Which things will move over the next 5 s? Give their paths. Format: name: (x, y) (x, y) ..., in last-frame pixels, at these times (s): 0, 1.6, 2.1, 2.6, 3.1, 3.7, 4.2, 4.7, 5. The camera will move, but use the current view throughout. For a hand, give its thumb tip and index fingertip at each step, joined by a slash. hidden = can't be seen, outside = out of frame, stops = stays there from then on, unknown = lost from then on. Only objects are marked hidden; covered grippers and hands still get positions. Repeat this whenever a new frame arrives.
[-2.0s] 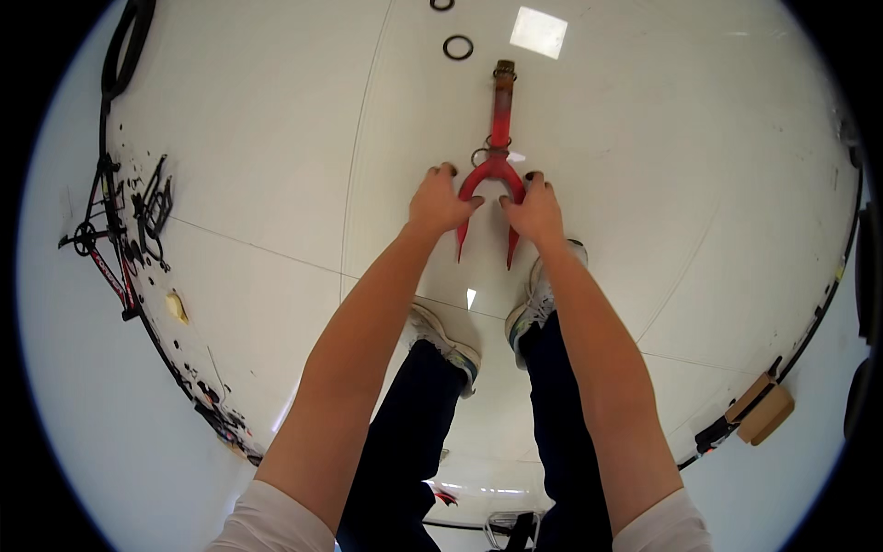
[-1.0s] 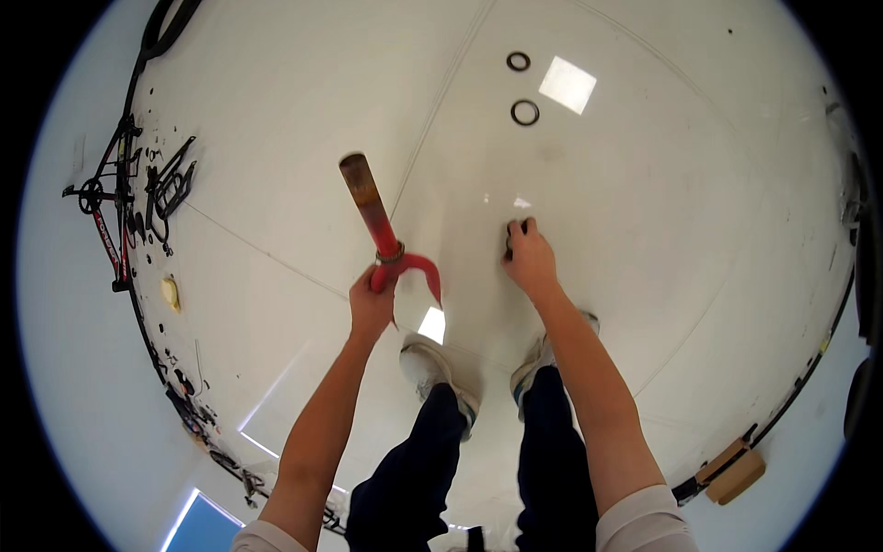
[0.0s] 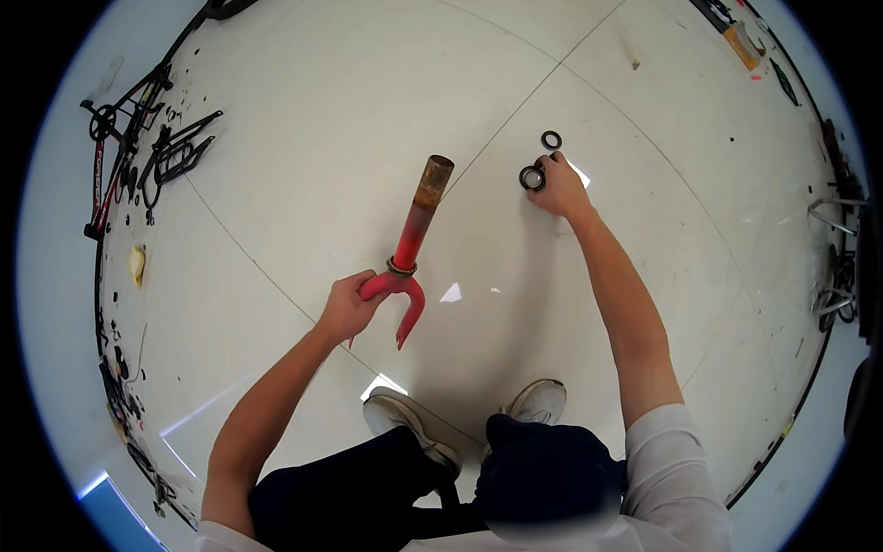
red bicycle fork: (406, 259) (405, 328) (409, 333) (460, 312) hidden hidden hidden hidden hidden
larger dark headset ring: (531, 178) (571, 360) (535, 381) (562, 382) hidden hidden hidden hidden hidden
left hand: (386, 291)/(381, 291) (415, 373)/(412, 368) (415, 372)/(412, 371) (456, 364)/(450, 362) unknown
right hand: (534, 192)/(542, 168) (558, 362)/(558, 364) (527, 388)/(534, 376) (536, 383)/(538, 376) unknown

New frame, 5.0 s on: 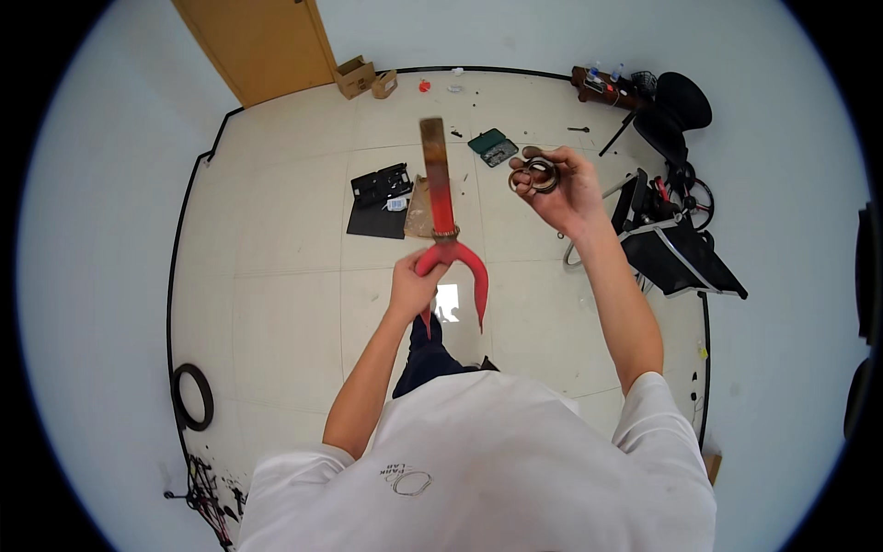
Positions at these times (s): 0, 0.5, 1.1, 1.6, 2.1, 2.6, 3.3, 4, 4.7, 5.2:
red bicycle fork: (444, 228) (494, 123) (512, 129) (515, 135) (521, 146) (521, 151) (528, 156) (523, 151) (555, 126) (583, 108)
thin metal ring: (520, 181) (533, 105) hidden hidden hidden hidden hidden hidden hidden hidden
larger dark headset ring: (542, 174) (549, 110) (574, 109) (590, 101) (575, 68) (573, 78) (578, 75) (553, 68) hidden hidden
left hand: (445, 267)/(445, 264) (484, 148)/(483, 145) (500, 149)/(497, 146) (501, 154)/(496, 151) (499, 161)/(496, 157) (497, 168)/(494, 164) (505, 171)/(501, 168) (498, 167)/(497, 165) (535, 141)/(533, 139) (566, 119)/(561, 118)
right hand: (547, 155)/(533, 155) (546, 104)/(544, 96) (578, 97)/(568, 92) (593, 98)/(587, 95) (577, 65)/(578, 67) (572, 74)/(561, 75) (586, 70)/(561, 66) (570, 53)/(542, 52) (598, 47)/(584, 54) (612, 45)/(611, 50)

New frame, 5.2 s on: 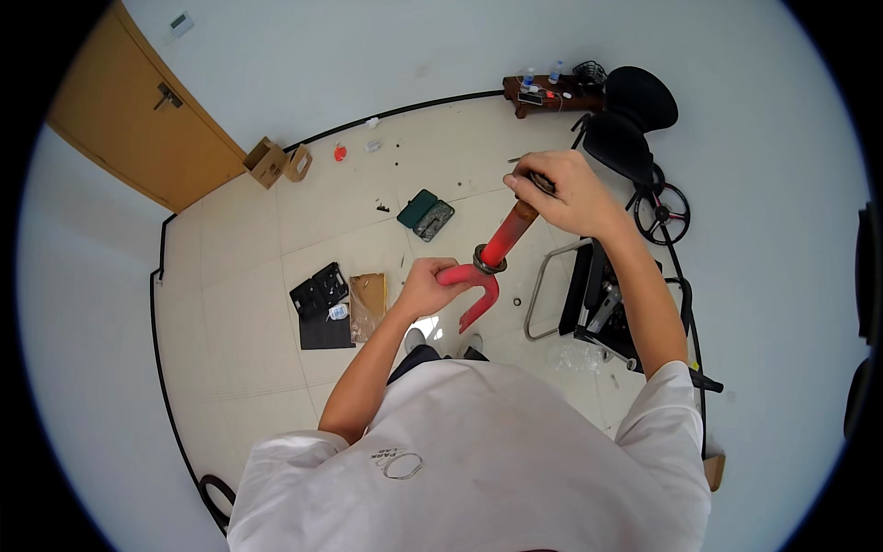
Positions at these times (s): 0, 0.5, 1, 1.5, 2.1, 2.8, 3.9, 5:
red bicycle fork: (494, 253) (485, 236) (482, 245) (480, 245) (483, 246) (484, 252) (483, 249) (495, 263)
left hand: (469, 284)/(463, 281) (458, 267)/(452, 264) (455, 273)/(449, 271) (454, 272)/(449, 268) (458, 273)/(454, 270) (459, 279)/(455, 277) (460, 274)/(454, 272) (461, 289)/(465, 283)
right hand: (520, 180)/(522, 179) (532, 161)/(511, 149) (524, 170)/(506, 144) (520, 177)/(507, 152) (523, 164)/(507, 144) (502, 173)/(501, 152) (510, 161)/(488, 143) (519, 195)/(492, 193)

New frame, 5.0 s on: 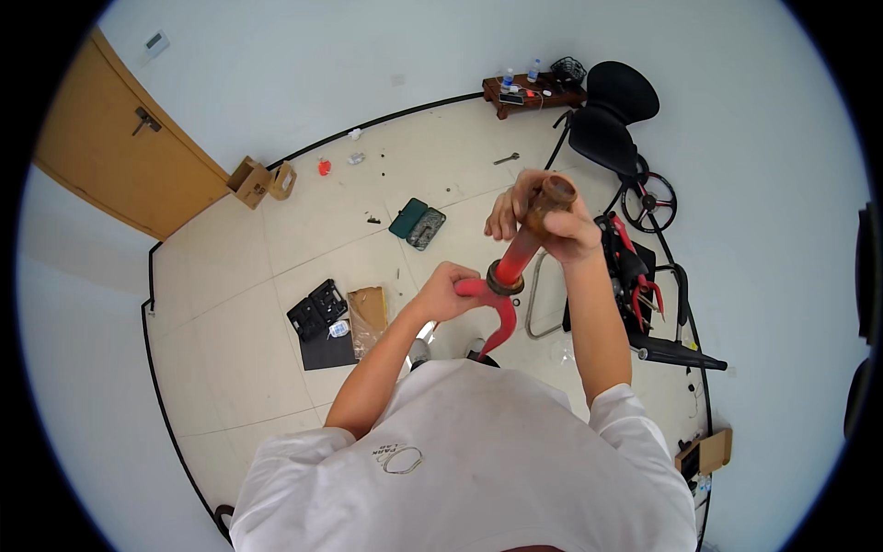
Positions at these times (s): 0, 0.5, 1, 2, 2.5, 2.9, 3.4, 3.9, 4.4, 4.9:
red bicycle fork: (509, 272) (508, 257) (511, 259) (497, 224) (502, 223) (505, 245) (488, 200) (468, 211) (486, 205) (493, 197)
left hand: (478, 301)/(482, 294) (474, 289)/(473, 285) (475, 290)/(474, 284) (466, 257)/(462, 252) (475, 264)/(478, 259) (480, 291)/(482, 287) (458, 241)/(457, 233) (457, 261)/(456, 253) (462, 249)/(461, 242) (461, 237)/(454, 232)
right hand: (556, 214)/(524, 211) (553, 184)/(547, 200) (569, 182)/(558, 195) (539, 129)/(531, 146) (532, 123)/(525, 146) (543, 163)/(539, 181) (506, 123)/(504, 136) (487, 186)/(443, 197) (473, 198)/(451, 199) (505, 186)/(480, 175)

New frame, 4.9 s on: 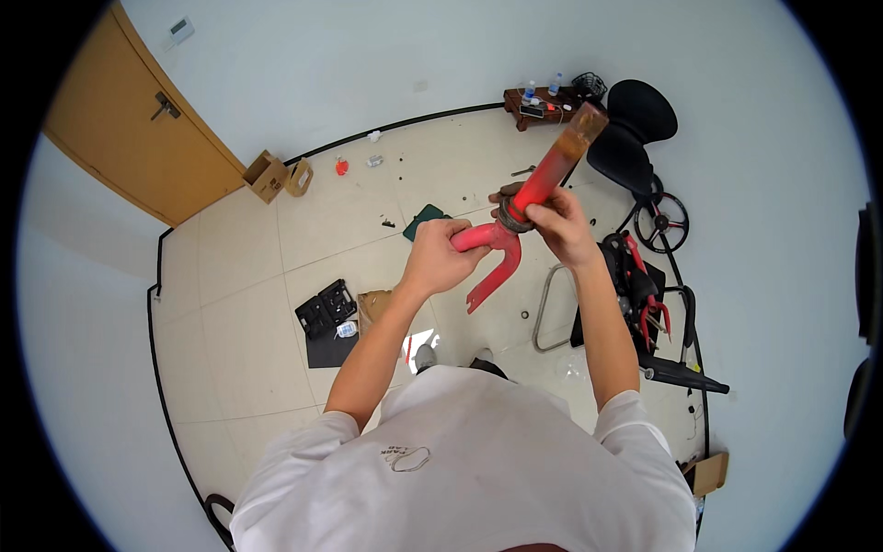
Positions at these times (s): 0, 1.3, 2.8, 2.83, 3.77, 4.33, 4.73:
red bicycle fork: (519, 210) (507, 197) (601, 131) (607, 129) (686, 216) (579, 215) (573, 216)
left hand: (485, 248)/(477, 242) (491, 233)/(477, 234) (572, 131)/(569, 134) (577, 126)/(574, 131) (668, 173)/(675, 183) (634, 228)/(634, 237) (617, 239)/(616, 246)
right hand: (534, 201)/(509, 188) (516, 185)/(501, 184) (598, 122)/(591, 130) (607, 122)/(599, 129) (686, 205)/(677, 207) (589, 219)/(581, 219) (580, 217)/(575, 219)

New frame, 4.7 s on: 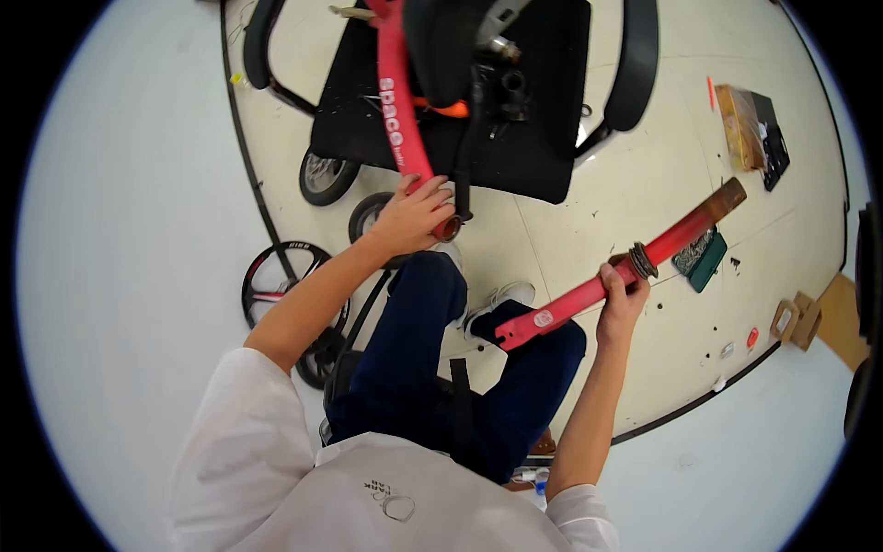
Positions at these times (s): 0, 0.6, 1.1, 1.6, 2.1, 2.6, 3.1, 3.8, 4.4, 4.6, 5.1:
red bicycle fork: (629, 268) (589, 325) (571, 343) (555, 316) (532, 321) (541, 297) (529, 298) (555, 285) (562, 277) (551, 276) (552, 260)
red bicycle frame: (396, 103) (464, 65) (502, 55) (510, 114) (482, 102) (498, 132) (482, 128) (511, 182) (516, 187) (506, 188) (493, 123)
left hand: (437, 234)/(451, 211) (504, 117)/(478, 100) (773, 273)/(629, 98) (656, 366)/(608, 226) (574, 310)/(541, 197) (594, 325)/(570, 236) (553, 347)/(542, 242) (607, 336)/(595, 290) (609, 327)/(597, 285) (593, 319)/(585, 286) (526, 219)/(527, 181)
right hand: (605, 268)/(611, 263) (551, 336)/(567, 329) (542, 365)/(565, 353) (521, 343)/(548, 327) (503, 344)/(530, 327) (510, 309)/(547, 298) (493, 315)/(530, 303) (530, 291)/(544, 279) (545, 281)/(562, 271) (534, 284)/(549, 268) (524, 265)/(542, 248)

